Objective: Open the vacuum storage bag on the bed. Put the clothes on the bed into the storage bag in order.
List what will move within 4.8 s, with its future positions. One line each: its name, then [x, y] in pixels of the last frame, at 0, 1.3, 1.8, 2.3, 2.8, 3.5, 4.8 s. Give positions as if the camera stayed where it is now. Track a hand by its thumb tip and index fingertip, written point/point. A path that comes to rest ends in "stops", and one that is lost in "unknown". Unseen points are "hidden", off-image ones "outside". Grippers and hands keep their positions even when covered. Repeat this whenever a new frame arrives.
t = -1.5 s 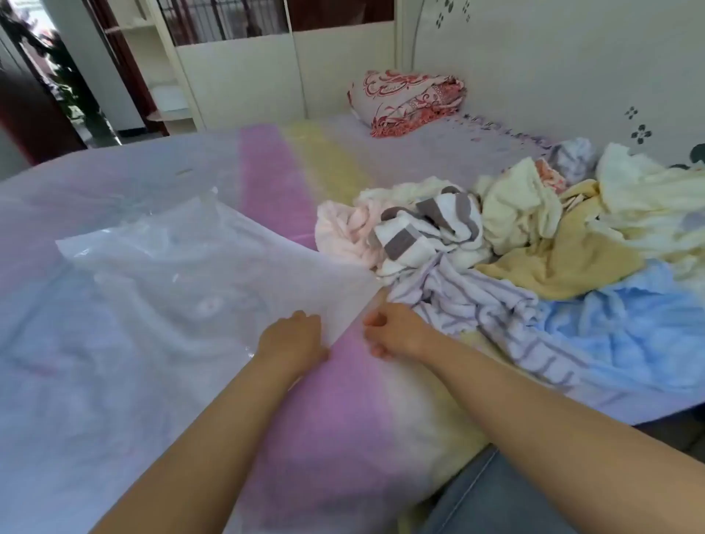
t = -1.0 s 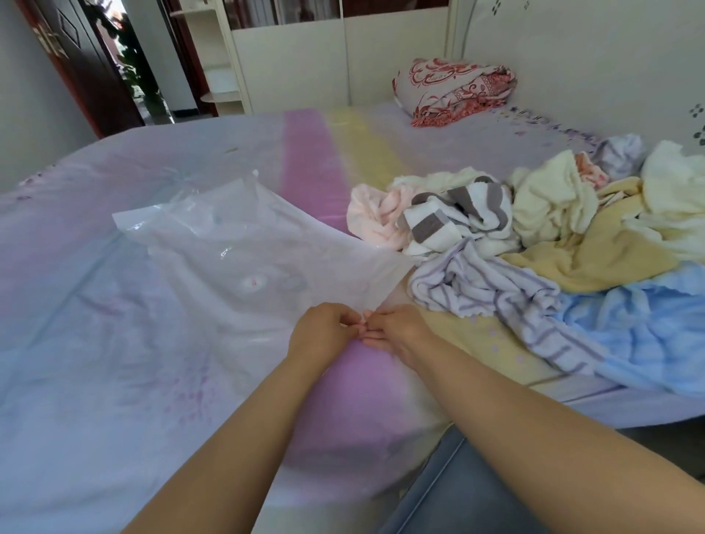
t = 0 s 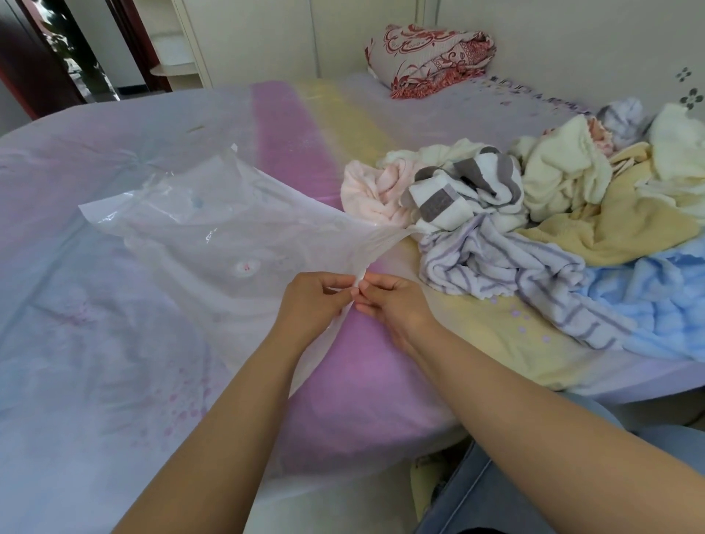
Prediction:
clear vacuum storage bag: [248, 253] [265, 250] [293, 235] [302, 213] [306, 242] [265, 236] [291, 239]
lavender striped towel: [512, 270] [512, 270] [512, 270] [512, 270] [528, 272] [450, 162] [308, 219]
left hand: [351, 287]/[354, 276] [354, 293]/[358, 294] [271, 185]/[292, 169] [277, 128]/[279, 114] [361, 208]/[352, 222] [353, 195]/[347, 220] [381, 209]/[372, 233]
right hand: [359, 285]/[354, 279] [391, 303]/[388, 288] [421, 293]/[410, 288] [449, 286]/[435, 277] [490, 250]/[520, 225] [519, 98]/[535, 95] [564, 267]/[566, 245]

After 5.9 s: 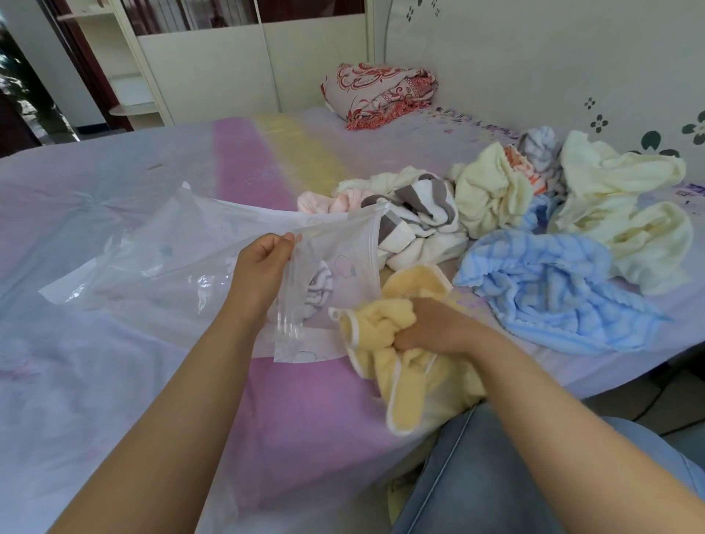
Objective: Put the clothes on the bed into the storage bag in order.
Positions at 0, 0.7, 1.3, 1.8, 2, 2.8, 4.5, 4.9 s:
clear vacuum storage bag: [220, 275] [214, 276] [221, 267] [237, 276] [238, 276] [232, 276] [210, 262] [215, 266]
mustard yellow towel: [402, 336] [344, 304] [307, 291] [199, 273] stops
light blue striped towel: [551, 286] [551, 286] [551, 286] [557, 288] [552, 280] [435, 315] [288, 264] [298, 275]
left hand: [294, 231]/[287, 264] [295, 238]/[310, 260] [295, 234]/[317, 237] [324, 240]/[327, 262] [325, 244]/[324, 265] [316, 238]/[317, 261] [274, 230]/[299, 225] [266, 226]/[292, 220]
right hand: [391, 345]/[383, 331] [344, 313]/[375, 271] [329, 292]/[315, 277] [521, 314]/[531, 287] [486, 291]/[482, 274] [413, 317]/[414, 303] [284, 297]/[278, 287] [389, 219]/[394, 205]

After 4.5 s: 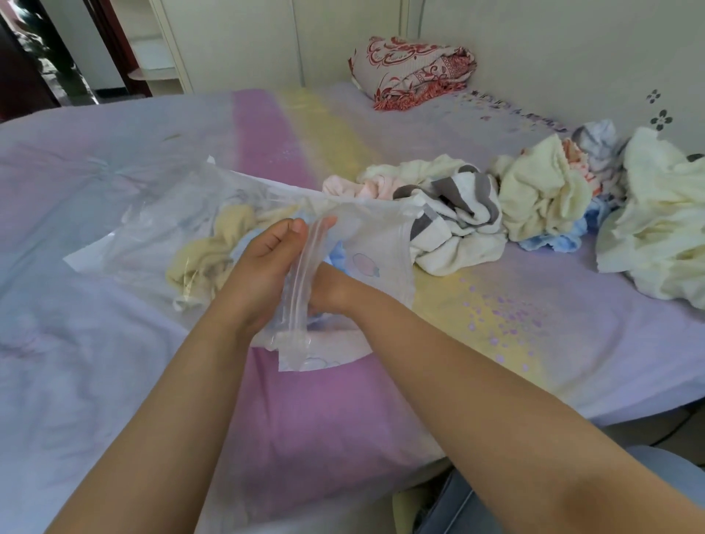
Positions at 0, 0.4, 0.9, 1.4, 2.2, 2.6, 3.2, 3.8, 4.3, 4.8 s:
light blue striped towel: [314, 259] [252, 222] stops
gray and white striped towel: [454, 217] [457, 207] [458, 196] [470, 284] [422, 319] [424, 332] [345, 324] [354, 337] [355, 302] [346, 275]
left hand: [304, 223]/[333, 219] [295, 217]/[323, 212] [298, 220]/[326, 216] [301, 219]/[330, 215] [305, 221]/[330, 219] [307, 223]/[331, 219] [306, 230]/[334, 229] [315, 234]/[345, 232] stops
right hand: [306, 293]/[299, 281] [427, 215]/[432, 199] [493, 150]/[483, 158] [453, 278]/[497, 236] [409, 269]/[438, 252] [428, 329]/[433, 324] [367, 288]/[393, 247] [362, 360]/[373, 297] [323, 319]/[322, 306] [323, 312]/[323, 286]

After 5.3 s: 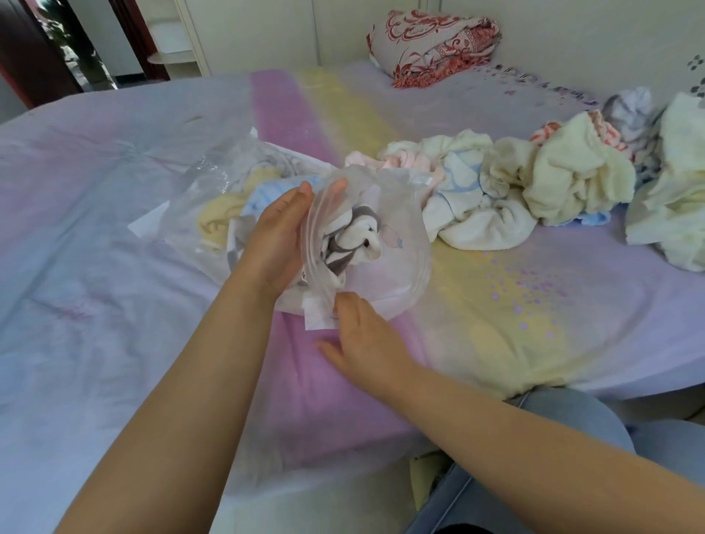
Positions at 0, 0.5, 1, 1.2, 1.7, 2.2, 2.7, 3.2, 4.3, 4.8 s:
clear vacuum storage bag: [275, 220] [282, 226] [286, 227] [286, 227] [288, 228] [289, 230] [290, 235] [282, 233] [285, 225] [293, 229]
cream towel: [579, 171] [579, 171] [579, 171] [579, 171] [580, 171] [530, 184] [456, 309] [488, 281] [295, 231] [321, 250]
left hand: [309, 190]/[338, 191] [325, 186]/[332, 200] [298, 194]/[321, 187] [303, 194]/[328, 185] [324, 191]/[345, 199] [330, 193]/[350, 197] [332, 201]/[352, 206] [326, 197]/[350, 197] [307, 210]/[335, 208] [315, 203]/[344, 198]
right hand: [319, 343]/[330, 310] [341, 343]/[324, 333] [453, 250]/[488, 212] [498, 247]/[500, 239] [534, 189]/[563, 139] [525, 160]/[524, 145] [415, 312]/[461, 242] [465, 251]/[443, 234] [305, 278]/[296, 265] [453, 240]/[465, 212]

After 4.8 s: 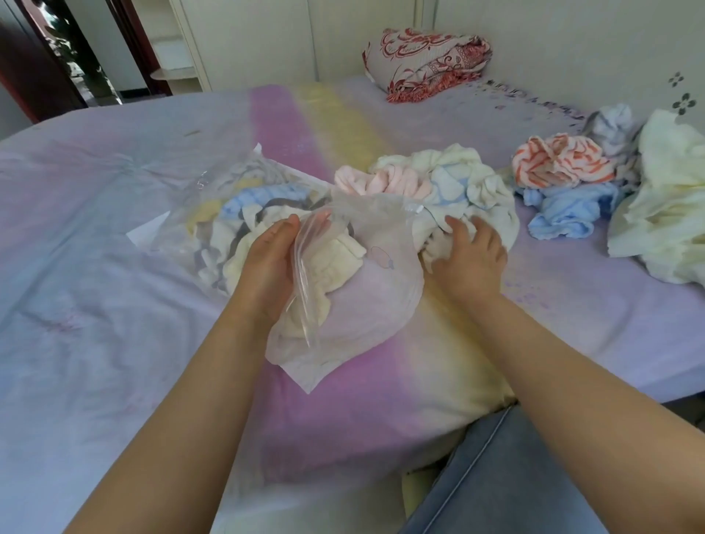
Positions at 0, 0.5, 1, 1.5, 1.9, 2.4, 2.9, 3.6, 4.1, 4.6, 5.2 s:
clear vacuum storage bag: [275, 244] [274, 250] [270, 250] [268, 248] [266, 251] [260, 250] [263, 251] [265, 236] [280, 244] stops
white towel with blue trim: [468, 215] [480, 227] [486, 304] [455, 294] [447, 315] [386, 298] [380, 314] [336, 243] [350, 252] stops
off-white cloth: hidden hidden [482, 195] [482, 195] [482, 195] [482, 195] [482, 195] [482, 195] [482, 195] [481, 193] [471, 288]
left hand: [297, 220]/[326, 214] [298, 225]/[329, 218] [298, 226]/[327, 217] [296, 226]/[324, 217] [298, 223]/[328, 214] [296, 221]/[328, 213] [323, 222]/[345, 225] [298, 219]/[324, 221] [320, 213]/[347, 215] stops
right hand: [437, 254]/[449, 226] [503, 232]/[512, 226] [475, 358]/[454, 355] [432, 259]/[472, 215] [435, 324]/[450, 325] [378, 278]/[399, 258] [395, 329]/[424, 287] [308, 258]/[307, 242] [436, 254]/[431, 263] [472, 236]/[471, 234] [424, 287]/[434, 293]

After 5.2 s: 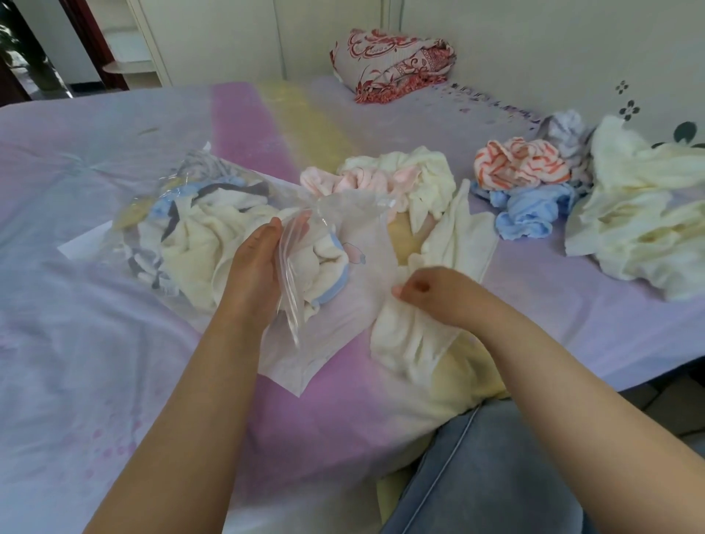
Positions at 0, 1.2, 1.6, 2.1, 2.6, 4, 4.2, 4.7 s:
clear vacuum storage bag: [237, 253] [225, 254] [225, 253] [221, 244] [237, 240] [250, 257] stops
off-white cloth: [435, 292] [349, 326] [285, 327] [262, 274] [250, 253] stops
small off-white cloth: [430, 182] [430, 182] [430, 182] [430, 182] [430, 182] [424, 252] [427, 267] [380, 263]
left hand: [277, 222]/[307, 220] [271, 224]/[301, 221] [270, 228]/[298, 228] [239, 230]/[275, 228] [269, 214]/[301, 212] [328, 282]/[317, 242] [318, 280]/[321, 242] [309, 267]/[325, 242]
right hand: [390, 291]/[401, 296] [362, 334]/[385, 316] [294, 334]/[295, 341] [262, 311]/[257, 320] [402, 246]/[404, 232] [396, 275]/[419, 231] [408, 290]/[423, 278] [360, 280]/[396, 239]

